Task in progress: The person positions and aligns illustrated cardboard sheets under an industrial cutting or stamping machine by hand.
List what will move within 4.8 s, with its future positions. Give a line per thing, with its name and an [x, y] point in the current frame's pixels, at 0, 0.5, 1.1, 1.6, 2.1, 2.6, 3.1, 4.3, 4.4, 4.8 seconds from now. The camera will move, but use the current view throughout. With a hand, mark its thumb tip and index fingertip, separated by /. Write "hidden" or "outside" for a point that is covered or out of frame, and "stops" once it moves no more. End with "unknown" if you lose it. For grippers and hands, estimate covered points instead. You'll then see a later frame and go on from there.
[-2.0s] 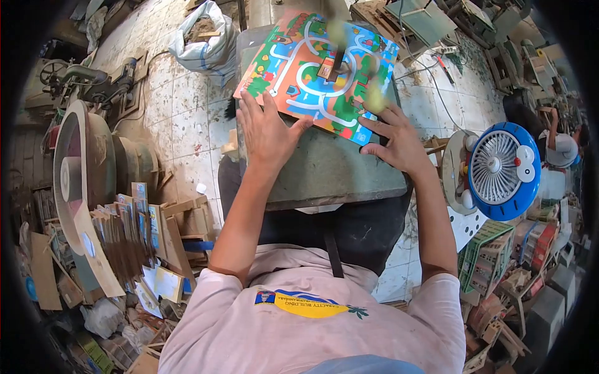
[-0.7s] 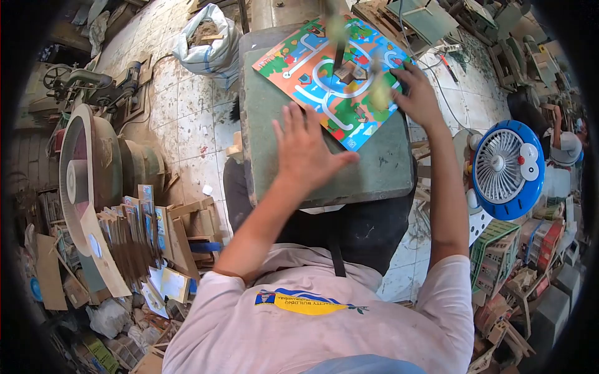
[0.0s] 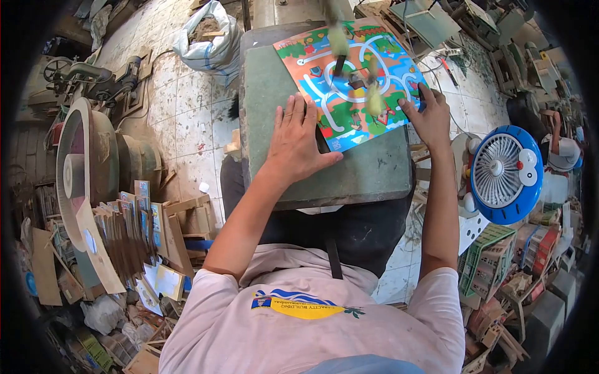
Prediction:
colorful illustrated maze board: [350, 80] [361, 89] [373, 94] [375, 92] [375, 88] [375, 85] [376, 83] [385, 109] [384, 110] [379, 109]
left hand: [336, 155]/[309, 99] [319, 154]/[311, 93] [314, 148]/[317, 97] [313, 146]/[319, 98] [314, 140]/[316, 99] [313, 135]/[317, 96] [314, 133]/[316, 97] [302, 121]/[318, 99] [309, 128]/[315, 100] [342, 144]/[306, 111]
right hand: [400, 101]/[422, 85] [403, 131]/[426, 111] [399, 153]/[424, 129] [399, 151]/[425, 128] [399, 147]/[424, 125] [399, 145]/[424, 123] [399, 142]/[425, 121] [405, 187]/[420, 171] [410, 181]/[424, 167] [430, 101]/[447, 93]

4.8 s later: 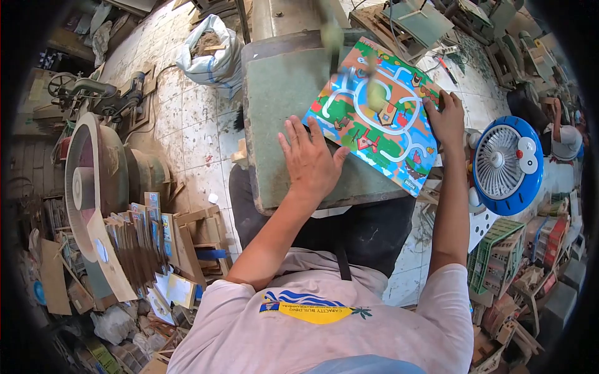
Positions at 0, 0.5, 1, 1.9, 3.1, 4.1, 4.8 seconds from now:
colorful illustrated maze board: [377, 111] [380, 125] [378, 150] [385, 141] [376, 90] [336, 68] [324, 68]
left hand: [344, 148]/[307, 118] [335, 147]/[305, 110] [313, 144]/[308, 100] [320, 145]/[308, 102] [307, 127]/[311, 103] [316, 135]/[309, 100] [271, 77]/[252, 52]
right hand: [427, 100]/[443, 90] [431, 126]/[448, 117] [424, 200]/[445, 173] [425, 195]/[443, 176] [395, 151]/[406, 134] [352, 114]/[375, 90] [322, 130]/[350, 98]

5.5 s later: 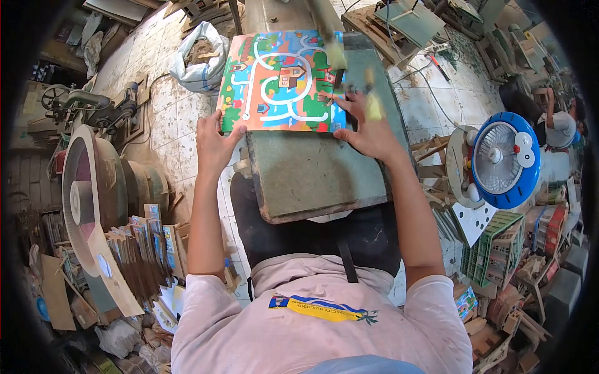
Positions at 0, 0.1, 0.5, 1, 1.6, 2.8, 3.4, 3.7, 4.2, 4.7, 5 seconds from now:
colorful illustrated maze board: [283, 80] [281, 82] [276, 89] [270, 97] [262, 109] [262, 135] [270, 154] [272, 156] stops
left hand: [244, 128]/[219, 111] [243, 133]/[217, 118] [221, 141]/[213, 130] [225, 159]/[216, 149] [200, 121]/[184, 110] [210, 179]/[180, 156] [231, 215]/[193, 187] [240, 221]/[200, 196] [243, 226]/[205, 204] [245, 224]/[208, 203] [246, 224]/[209, 196]
right hand: [334, 135]/[335, 97] [336, 133]/[338, 100] [339, 133]/[340, 119] [342, 127]/[340, 113] [334, 136]/[338, 121] [318, 145]/[343, 110] [328, 159]/[339, 113] [331, 157]/[338, 109] [334, 149]/[336, 104] [334, 146]/[333, 102] [334, 151]/[336, 104]

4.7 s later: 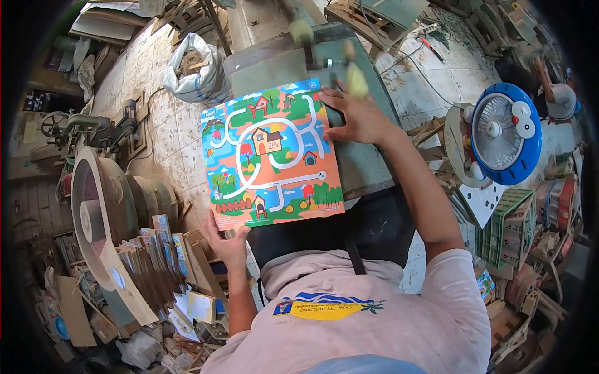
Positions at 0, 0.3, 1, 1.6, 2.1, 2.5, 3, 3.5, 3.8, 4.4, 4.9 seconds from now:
colorful illustrated maze board: [271, 151] [268, 154] [267, 151] [266, 148] [269, 152] [276, 158] [280, 165] [281, 166] [277, 153] [266, 116] [264, 118]
left hand: [247, 225]/[209, 209] [248, 225]/[210, 201] [250, 222]/[208, 195] [252, 218]/[209, 193] [257, 229]/[212, 207] [277, 239]/[233, 217] [298, 250]/[253, 230] [299, 249]/[257, 230] [265, 237]/[230, 213] [198, 156]/[188, 142] [202, 165]/[189, 152]
right hand: [325, 138]/[319, 95] [325, 144]/[321, 97] [326, 142]/[318, 92] [323, 137]/[317, 89] [323, 134]/[320, 98] [323, 131]/[317, 99] [320, 122]/[309, 95] [320, 119]/[310, 92] [324, 125]/[318, 94] [309, 147]/[330, 101] [313, 142]/[328, 95]

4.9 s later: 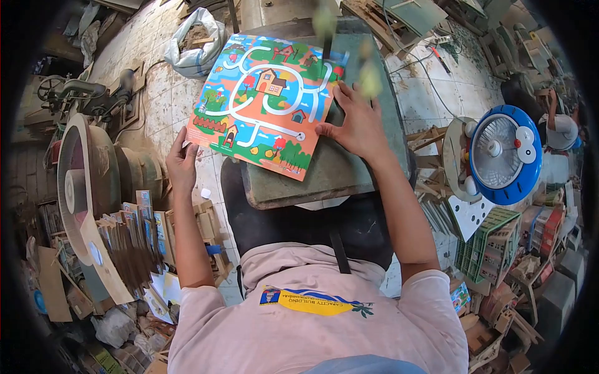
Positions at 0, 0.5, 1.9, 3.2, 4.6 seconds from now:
colorful illustrated maze board: [267, 100] [266, 101] [262, 100] [264, 104] [294, 156]
left hand: [194, 141]/[183, 126] [197, 148]/[184, 133] [205, 157]/[190, 146] [216, 179]/[199, 168] [267, 136]/[256, 101]
right hand: [315, 131]/[337, 86] [319, 126]/[337, 81] [323, 114]/[332, 71] [325, 101]/[325, 64] [368, 136]/[363, 110]

